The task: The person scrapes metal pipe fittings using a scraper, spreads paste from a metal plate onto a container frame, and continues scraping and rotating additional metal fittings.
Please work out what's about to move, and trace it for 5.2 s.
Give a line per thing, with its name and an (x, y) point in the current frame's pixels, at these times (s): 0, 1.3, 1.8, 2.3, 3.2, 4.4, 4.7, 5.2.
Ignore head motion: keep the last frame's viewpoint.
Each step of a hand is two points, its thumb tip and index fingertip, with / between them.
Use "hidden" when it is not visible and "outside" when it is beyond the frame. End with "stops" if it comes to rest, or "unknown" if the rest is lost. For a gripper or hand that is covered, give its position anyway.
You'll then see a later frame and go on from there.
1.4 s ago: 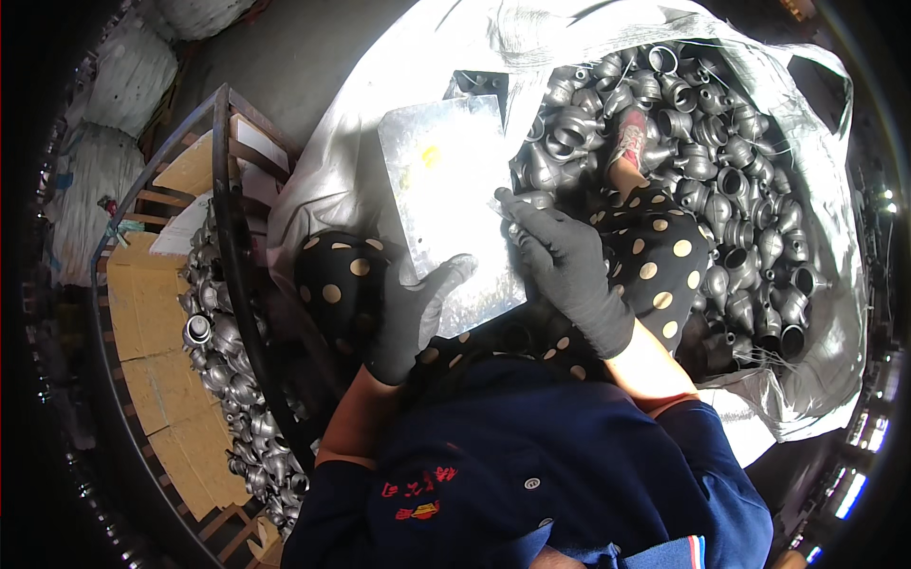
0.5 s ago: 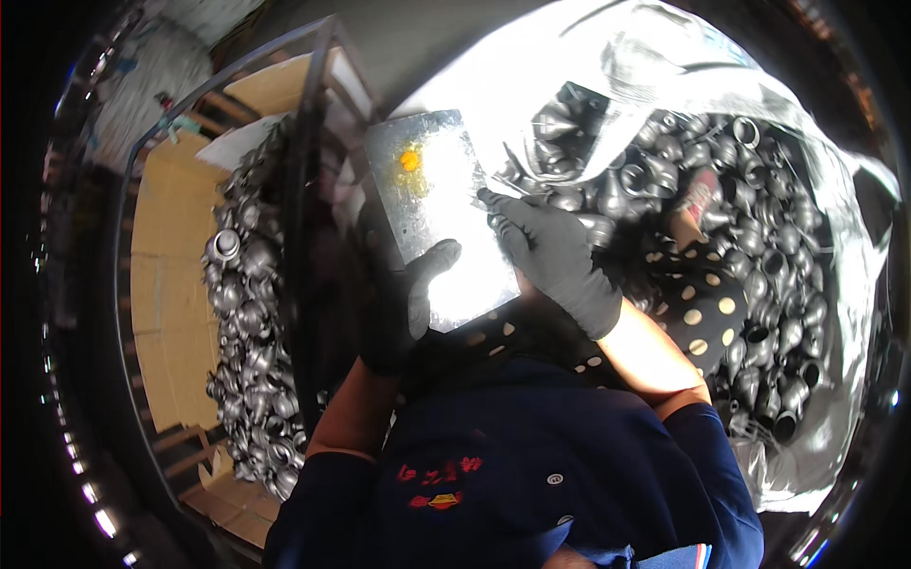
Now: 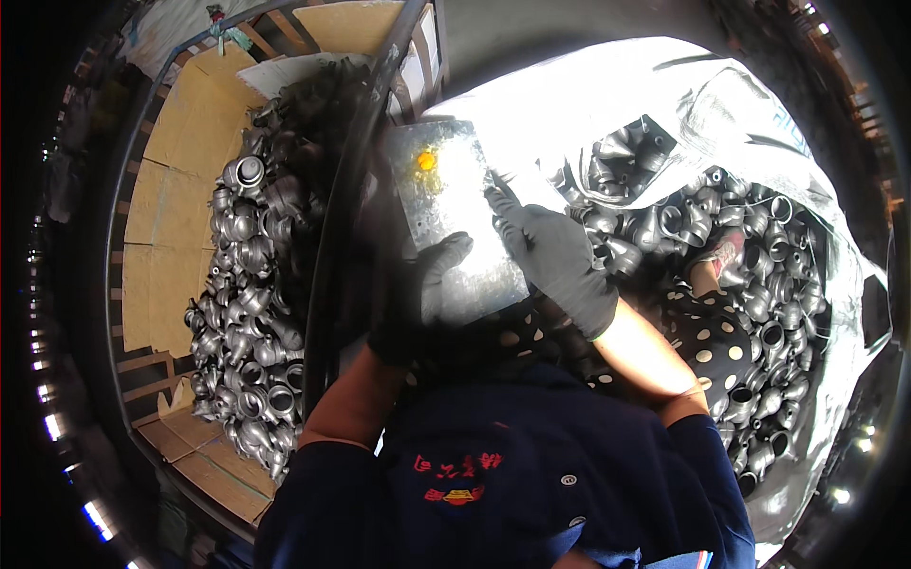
thin metal scraper: (497, 188) (488, 173) (469, 194) (462, 206) (466, 209) (493, 213) (491, 216) (497, 200)
left hand: (460, 244)/(458, 224) (458, 244)/(464, 230) (457, 247)/(461, 230) (456, 245)/(458, 230) (464, 243)/(462, 218) (463, 242)/(456, 207) (462, 242)/(453, 205) (464, 240)/(460, 211)
right hand: (507, 226)/(496, 202) (494, 205)/(477, 183) (486, 204)/(457, 185) (484, 214)/(449, 201) (488, 224)/(456, 213) (503, 220)/(484, 193) (505, 225)/(486, 200) (503, 231)/(489, 207)

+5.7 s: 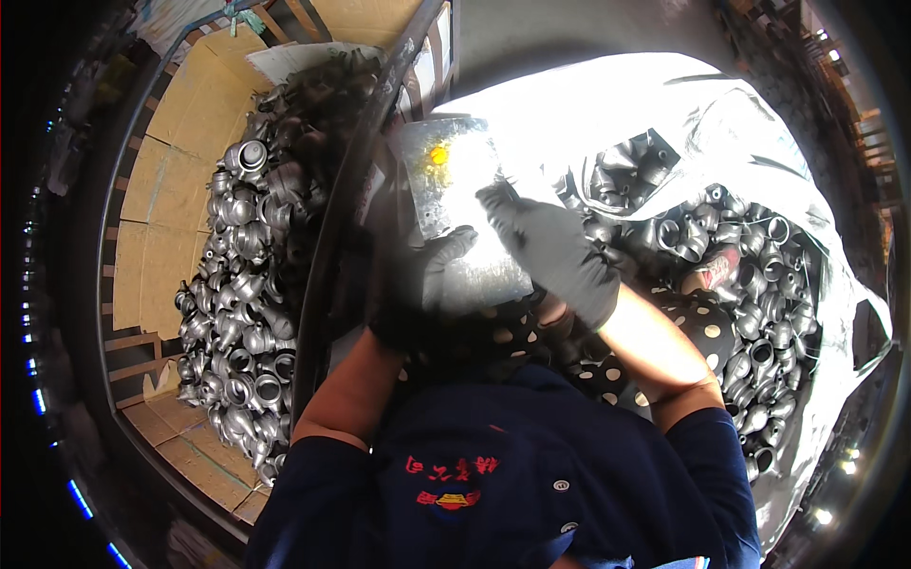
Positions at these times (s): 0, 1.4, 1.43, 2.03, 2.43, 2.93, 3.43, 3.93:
thin metal scraper: (488, 201) (474, 209) (469, 215) (471, 211) (460, 223) (445, 240) (509, 191) (500, 197)
left hand: (469, 240)/(456, 203) (468, 235)/(473, 216) (468, 235)/(474, 217) (430, 232)/(448, 217) (453, 262)/(461, 241) (457, 270)/(469, 248) (460, 259)/(470, 233) (457, 260)/(461, 239)
right hand: (500, 219)/(480, 191) (494, 208)/(477, 186) (487, 215)/(468, 193) (486, 227)/(465, 204) (476, 219)/(464, 197) (473, 237)/(451, 221) (518, 229)/(507, 203) (503, 207)/(490, 181)

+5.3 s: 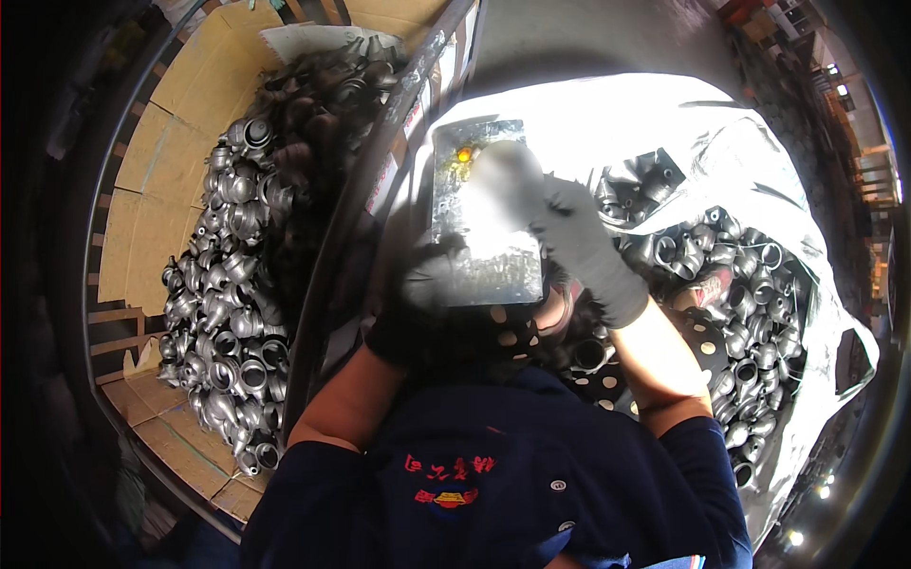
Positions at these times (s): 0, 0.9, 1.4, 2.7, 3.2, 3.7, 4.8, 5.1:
rectangular metal plate with yellow paste: (485, 212) (444, 178) (326, 135) (328, 112) (330, 109) (327, 127) stops
thin metal scraper: hidden (499, 155) (499, 137) (452, 96) (438, 100) (465, 58) (452, 74) (456, 59)
left hand: (462, 252)/(472, 227) (417, 224)/(442, 201) (351, 217)/(359, 199) (363, 181)/(338, 142) (363, 180)/(343, 140) (347, 176)/(340, 158) (333, 158)/(348, 146) (339, 170)/(351, 160)
right hand: (514, 207)/(500, 179) (468, 191)/(454, 167) (502, 138)/(489, 144) (453, 97)/(445, 90) (432, 91)/(427, 84) (467, 47)/(458, 44) (451, 67)/(445, 64) (452, 59)/(456, 45)

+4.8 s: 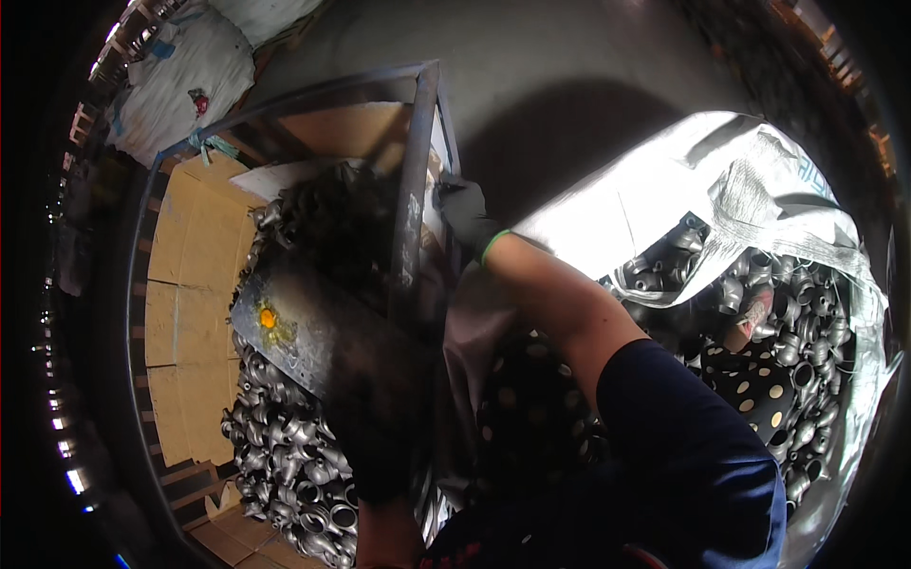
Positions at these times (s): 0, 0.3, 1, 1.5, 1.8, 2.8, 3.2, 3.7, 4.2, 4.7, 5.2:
rectangular metal plate with yellow paste: (330, 341) (331, 341) (330, 340) (331, 338) (331, 339) (336, 341) (331, 332) (434, 326) (527, 330) (354, 351) (336, 305)
thin metal scraper: (440, 193) (438, 178) (431, 190) (435, 175) (440, 174) (490, 207) (606, 340) (645, 359) (639, 354) (582, 308) (449, 197)
left hand: (358, 379)/(367, 358) (368, 381)/(375, 364) (363, 382)/(371, 363) (372, 380)/(375, 362) (354, 382)/(363, 365) (359, 382)/(357, 350) (343, 375)/(362, 350) (457, 392)/(434, 352) (530, 383)/(536, 364) (404, 392)/(393, 359) (374, 349)/(348, 320)
right hand: (436, 186)/(429, 184) (434, 181)/(432, 160) (429, 184)/(419, 175) (432, 168)/(423, 165) (438, 177)/(442, 173) (511, 233)/(496, 210) (606, 318)/(594, 298) (646, 360)/(635, 351) (654, 378)/(640, 353) (569, 291)/(554, 267) (450, 187)/(447, 188)

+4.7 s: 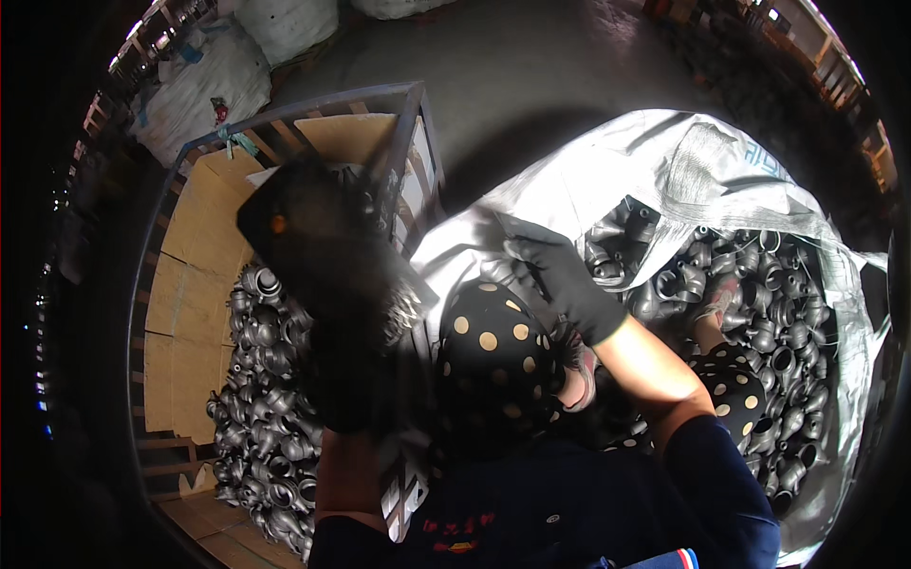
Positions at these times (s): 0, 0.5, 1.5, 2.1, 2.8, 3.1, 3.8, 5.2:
thin metal scraper: (524, 260) (427, 189) hidden hidden (416, 194) (426, 204) hidden (417, 192)
left hand: (368, 297)/(363, 271) (352, 286)/(335, 264) (356, 305)/(342, 292) (350, 307)/(347, 295) (337, 295)/(342, 277) (346, 297)/(343, 277) (352, 309)/(336, 286) (362, 324)/(337, 298)
right hand: (511, 243)/(500, 228) (428, 182)/(426, 181) (416, 208)/(415, 210) (417, 190)/(411, 195) (414, 189)/(410, 194) (417, 192)/(415, 190) (414, 188)/(415, 194) (415, 187)/(412, 186)

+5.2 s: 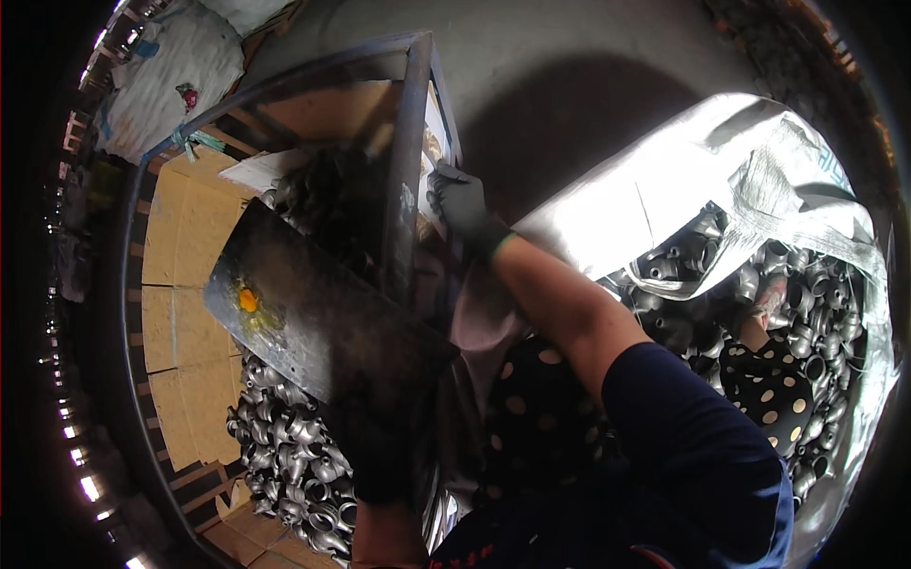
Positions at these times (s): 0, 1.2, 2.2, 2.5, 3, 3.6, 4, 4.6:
rectangular metal plate with yellow paste: (327, 317) (345, 293) (351, 283) (331, 316) (327, 306) (490, 338) (616, 368) (614, 386)
thin metal scraper: (434, 182) hidden (565, 227) (614, 293) (616, 291) (667, 358) (684, 392) (724, 379)
left hand: (390, 389)/(352, 361) (402, 341)/(399, 315) (449, 341)/(417, 310) (416, 367)/(370, 338) (409, 369)/(352, 337) (488, 409)/(474, 373) (600, 435)/(605, 416) (603, 452)/(608, 427)
right hand: (431, 176)/(426, 175) (453, 165)/(452, 159) (560, 229)/(528, 196) (610, 290)/(596, 275) (608, 237)/(603, 224) (673, 366)/(660, 350) (699, 408)/(697, 397) (729, 388)/(726, 376)

